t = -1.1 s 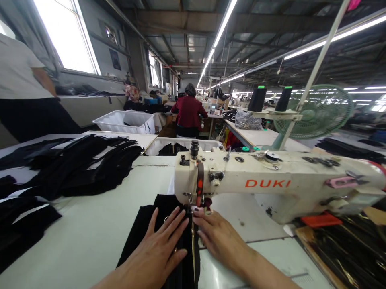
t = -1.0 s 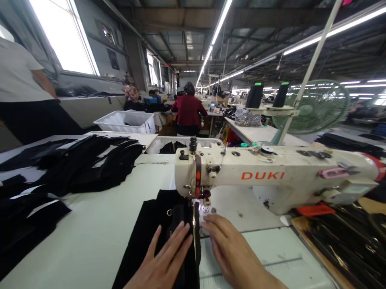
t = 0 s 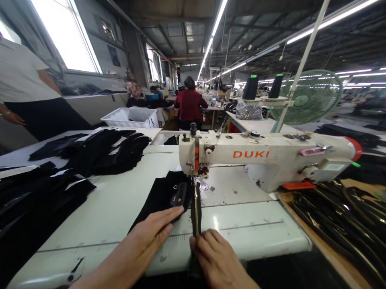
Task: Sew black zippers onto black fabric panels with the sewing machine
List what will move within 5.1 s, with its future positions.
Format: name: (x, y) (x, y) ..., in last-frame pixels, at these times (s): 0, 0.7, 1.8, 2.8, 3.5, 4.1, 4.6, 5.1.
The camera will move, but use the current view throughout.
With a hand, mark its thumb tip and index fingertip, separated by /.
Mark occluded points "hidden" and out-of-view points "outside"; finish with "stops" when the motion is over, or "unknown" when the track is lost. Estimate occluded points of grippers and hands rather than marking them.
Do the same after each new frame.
black fabric panel with leather trim and gold ring: (162, 205) (160, 217) (165, 223) hidden hidden (163, 199) (168, 198) (168, 188)
black zipper with gold teeth: (197, 218) (204, 203) (198, 225) (196, 203) (197, 204) (193, 204) (198, 202) (195, 195)
left hand: (170, 226)/(182, 211) (201, 219)/(202, 209) (174, 251)/(196, 238) unknown
right hand: (199, 246)/(191, 241) (209, 218)/(202, 219) (205, 248)/(197, 252) (197, 200)/(190, 194) (201, 187)/(197, 186) (202, 184)/(200, 185) (205, 187)/(199, 181) (202, 198)/(193, 191)

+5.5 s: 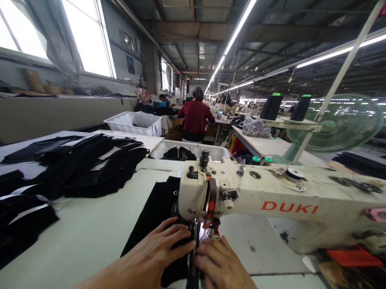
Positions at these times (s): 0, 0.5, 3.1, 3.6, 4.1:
black fabric panel with leather trim and gold ring: (160, 225) (159, 215) hidden hidden (236, 273)
black zipper with gold teeth: (194, 241) (195, 230) hidden hidden (194, 272)
plain black fabric panel: hidden hidden (121, 207) (121, 246) outside
left hand: outside/(200, 248) outside/(196, 242) (56, 251)/(75, 252) unknown
right hand: (204, 262)/(194, 263) (204, 255)/(192, 248) unknown

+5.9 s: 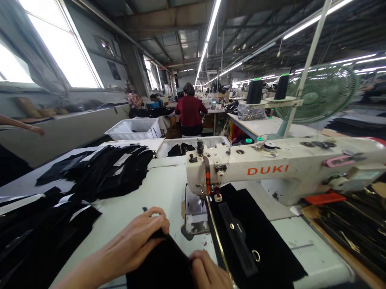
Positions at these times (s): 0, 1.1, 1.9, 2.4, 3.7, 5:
black fabric panel with leather trim and gold ring: (253, 239) hidden (234, 215) (234, 214) (233, 213) (245, 235)
black zipper with gold teeth: (218, 239) hidden (206, 220) (206, 219) (206, 218) (211, 233)
plain black fabric panel: (163, 263) (179, 234) (174, 225) (174, 224) (175, 219) (175, 254)
left hand: (159, 232)/(165, 238) (213, 230)/(215, 215) (206, 235)/(205, 212) (207, 236)/(204, 212) (207, 235)/(209, 209) outside/(213, 243)

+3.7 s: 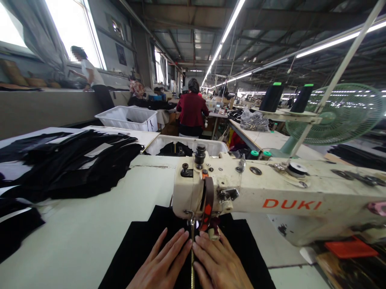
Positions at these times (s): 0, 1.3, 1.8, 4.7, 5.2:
black fabric panel with leather trim and gold ring: (232, 254) outside outside (231, 235) (229, 223)
black zipper with gold teeth: (192, 255) (196, 285) (198, 284) (193, 230) (192, 224)
plain black fabric panel: (148, 253) outside outside (150, 231) (152, 221)
left hand: (189, 282)/(199, 243) outside outside outside/(195, 261) (182, 277)/(191, 237)
right hand: (196, 258)/(190, 245) outside/(190, 288) outside (194, 256)/(189, 258) (196, 241)/(191, 231)

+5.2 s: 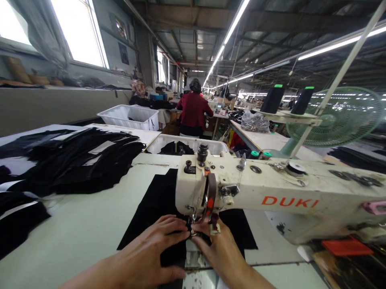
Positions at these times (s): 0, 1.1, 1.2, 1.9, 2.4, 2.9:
plain black fabric panel: (154, 217) (155, 214) (155, 212) (155, 216) (157, 210) (156, 209)
left hand: (182, 271)/(192, 233) (186, 243)/(195, 240) (186, 242)/(196, 239) (187, 246)/(195, 238) (185, 240)/(196, 233) (188, 241)/(192, 225)
right hand: (196, 238)/(192, 228) (198, 237)/(195, 224) (198, 234)/(196, 222) (202, 219)/(200, 215) (199, 235)/(188, 225) (202, 231)/(189, 222)

